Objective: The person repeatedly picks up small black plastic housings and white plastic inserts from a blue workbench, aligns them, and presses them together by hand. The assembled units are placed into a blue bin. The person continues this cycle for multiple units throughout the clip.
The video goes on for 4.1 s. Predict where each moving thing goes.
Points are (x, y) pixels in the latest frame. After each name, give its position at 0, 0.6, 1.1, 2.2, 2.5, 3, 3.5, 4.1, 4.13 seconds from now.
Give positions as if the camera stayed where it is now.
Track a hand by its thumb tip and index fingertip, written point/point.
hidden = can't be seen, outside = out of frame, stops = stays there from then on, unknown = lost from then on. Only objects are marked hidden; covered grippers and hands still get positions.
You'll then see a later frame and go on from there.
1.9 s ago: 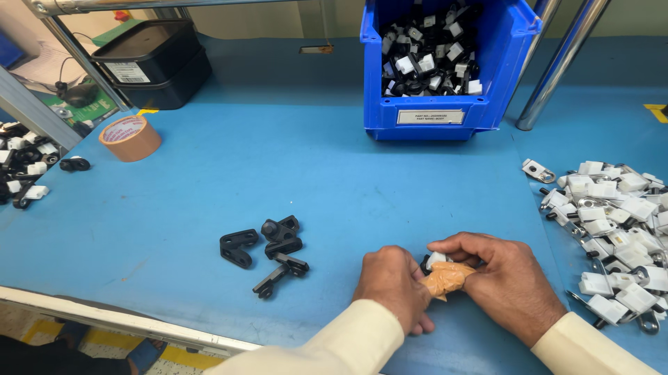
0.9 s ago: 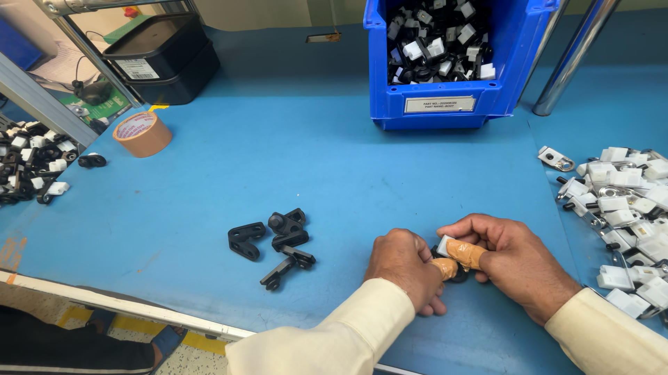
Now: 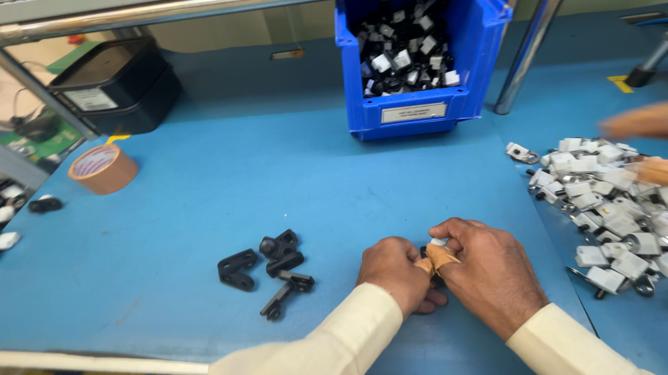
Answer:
white plastic insert with metal bracket: (438, 243) (444, 250) (431, 260) (423, 265) (421, 267) (427, 261) (430, 256) (433, 269) (430, 268)
black oval plastic housing: (430, 262) (430, 265) (423, 265) (417, 275) (416, 278) (421, 264) (431, 271) (427, 269) (424, 268)
left hand: (427, 265)/(425, 264) (432, 276)/(431, 258) (425, 287)/(408, 268) (409, 262)/(398, 274) (400, 279)/(400, 256) (424, 288)/(420, 257) (418, 272)/(420, 247) (430, 288)/(433, 260) (429, 288)/(432, 259)
right hand: (438, 254)/(438, 234) (439, 256)/(449, 244) (444, 270)/(441, 253) (422, 271)/(423, 250) (426, 267)/(435, 258) (438, 260)/(443, 248) (458, 277)/(450, 278) (461, 281)/(448, 276) (461, 282)/(447, 275)

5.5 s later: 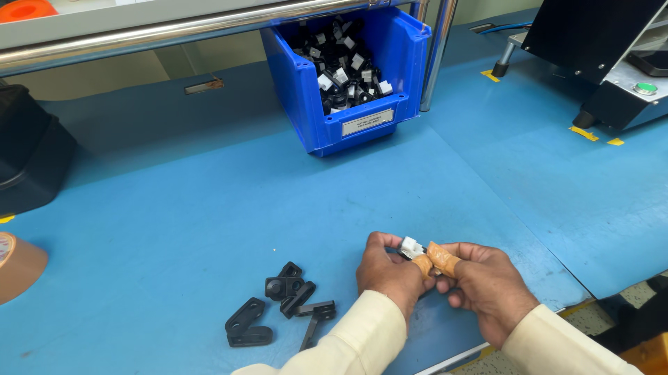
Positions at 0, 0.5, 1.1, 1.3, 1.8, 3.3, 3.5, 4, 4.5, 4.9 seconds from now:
white plastic insert with metal bracket: (412, 248) (416, 252) (418, 239) (416, 236) (419, 226) (424, 236) (419, 238) (432, 248) (367, 72) hidden
black oval plastic housing: (408, 253) (428, 256) (415, 239) (412, 234) (417, 222) (422, 231) (419, 234) (423, 250) (369, 76) hidden
left hand: (425, 260)/(406, 244) (414, 256)/(415, 250) (415, 256)/(420, 252) (415, 255)/(418, 247) (418, 247)/(418, 239) (413, 251)/(423, 250) (411, 243)/(420, 251) (420, 269)/(416, 249) (371, 235)/(365, 223) (241, 291)/(224, 278)
right hand: (441, 259)/(429, 260) (439, 235)/(425, 246) (439, 249)/(430, 246) (435, 233)/(426, 233) (443, 248)/(427, 239) (444, 251)/(430, 251) (443, 259)/(430, 258) (453, 249)/(440, 241) (431, 76)/(425, 76) (495, 185)/(500, 183)

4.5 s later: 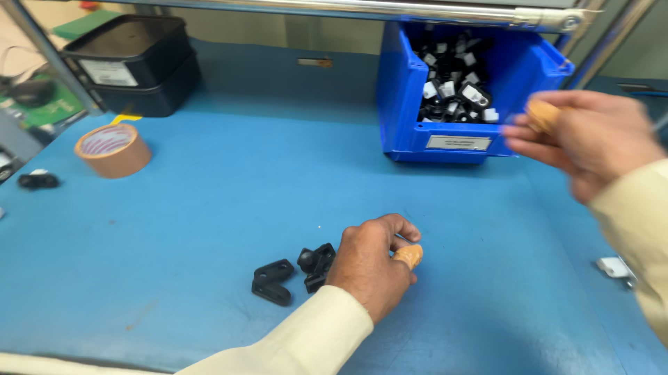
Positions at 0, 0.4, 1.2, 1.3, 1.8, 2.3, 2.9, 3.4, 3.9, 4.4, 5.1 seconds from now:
white plastic insert with metal bracket: (614, 268) (609, 267) (460, 282) (460, 281) (479, 275) (466, 271) (458, 272) (459, 265) (458, 262) (454, 279) (457, 265)
black oval plastic housing: (317, 281) (317, 281) (308, 271) (304, 265) (441, 300) (456, 281) (454, 276) (458, 285) (458, 282) (443, 284) (456, 284)
left hand: (415, 254)/(413, 240) (278, 250)/(269, 232) (291, 278)/(283, 260) (286, 271)/(279, 254) (417, 285)/(426, 275) (447, 276)/(442, 263) (440, 276)/(430, 290) (440, 282)/(433, 284) (439, 277)/(436, 286) (423, 274)/(425, 290) (434, 278)/(430, 280)
right hand: (545, 121)/(538, 118) (568, 263)/(575, 264) (461, 300)/(464, 271) (460, 298)/(462, 271) (470, 282)/(476, 260) (465, 282)/(468, 261) (461, 283)/(455, 254) (463, 274)/(457, 258) (462, 268)/(454, 256) (463, 288)/(451, 265) (460, 274)/(452, 259)

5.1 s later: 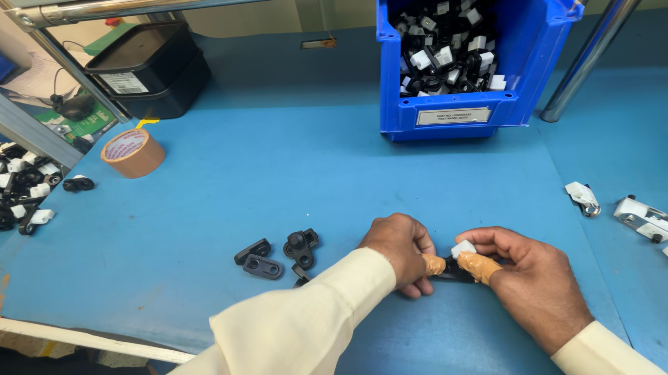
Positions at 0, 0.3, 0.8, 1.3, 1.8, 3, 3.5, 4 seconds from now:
white plastic insert with metal bracket: (463, 249) (464, 250) (455, 263) (452, 257) (445, 254) (448, 251) (446, 249) (443, 242)
black oval plastic housing: (454, 270) (460, 275) (445, 264) (439, 263) (434, 262) (447, 269) (447, 271) (440, 257)
left hand: (434, 263)/(430, 265) (449, 267)/(432, 264) (448, 280)/(423, 278) (438, 270)/(424, 267) (446, 286)/(427, 257) (420, 256)/(426, 260) (423, 255)/(416, 270) (420, 273)/(421, 269)
right hand: (466, 258)/(459, 242) (468, 262)/(463, 243) (454, 273)/(454, 246) (468, 270)/(450, 250) (444, 258)/(445, 239) (449, 257)/(443, 237) (446, 256)/(438, 240) (456, 254)/(438, 231)

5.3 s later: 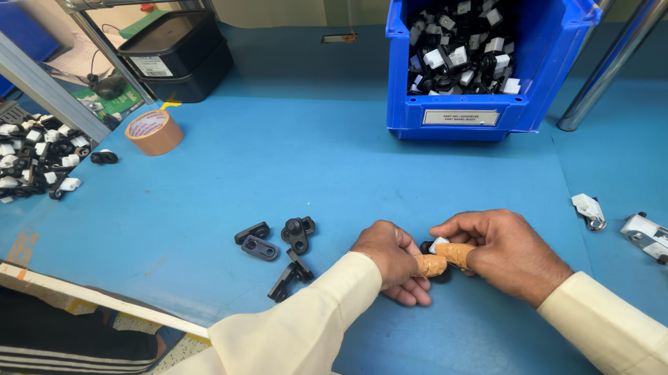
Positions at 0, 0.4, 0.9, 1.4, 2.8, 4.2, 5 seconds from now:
white plastic insert with metal bracket: (439, 245) (444, 240) (448, 230) (450, 247) (436, 256) (439, 242) (437, 242)
left hand: (436, 262)/(422, 268) (416, 253)/(427, 265) (427, 254)/(429, 251) (417, 257)/(404, 222) (405, 251)/(414, 256) (419, 255)/(412, 241) (415, 248)/(426, 252)
right hand: (441, 251)/(433, 239) (437, 248)/(445, 238) (440, 234)/(450, 223) (456, 262)/(455, 234) (442, 265)/(436, 239) (437, 250)/(439, 231) (441, 252)/(439, 231)

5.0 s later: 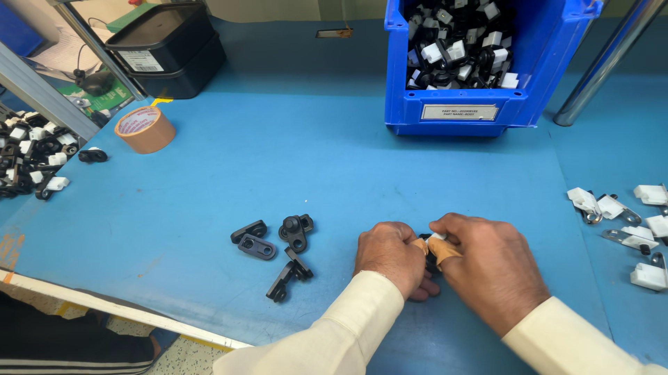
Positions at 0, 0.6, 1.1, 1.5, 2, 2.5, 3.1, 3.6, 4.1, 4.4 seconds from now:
white plastic insert with metal bracket: (436, 237) (432, 233) (418, 239) (427, 247) (421, 236) (423, 241) (425, 244) (443, 235) (446, 226) (444, 239)
black oval plastic housing: (430, 256) (428, 243) (422, 248) (431, 250) (425, 232) (425, 235) (416, 244) (441, 242) (445, 223) (441, 238)
left hand: (414, 244)/(425, 248) (441, 253)/(429, 256) (423, 262)/(417, 229) (432, 264)/(422, 235) (420, 255)/(413, 227) (430, 256)/(416, 235) (431, 257)/(416, 242) (426, 249)/(434, 243) (433, 251)/(438, 239) (436, 264)/(438, 251)
right hand: (439, 247)/(438, 226) (442, 235)/(442, 231) (438, 239)/(436, 246) (453, 241)/(442, 246) (457, 270)/(443, 256) (459, 257)/(447, 254) (456, 253)/(445, 255) (475, 231)/(462, 234) (479, 246)/(458, 237) (463, 239)/(453, 238)

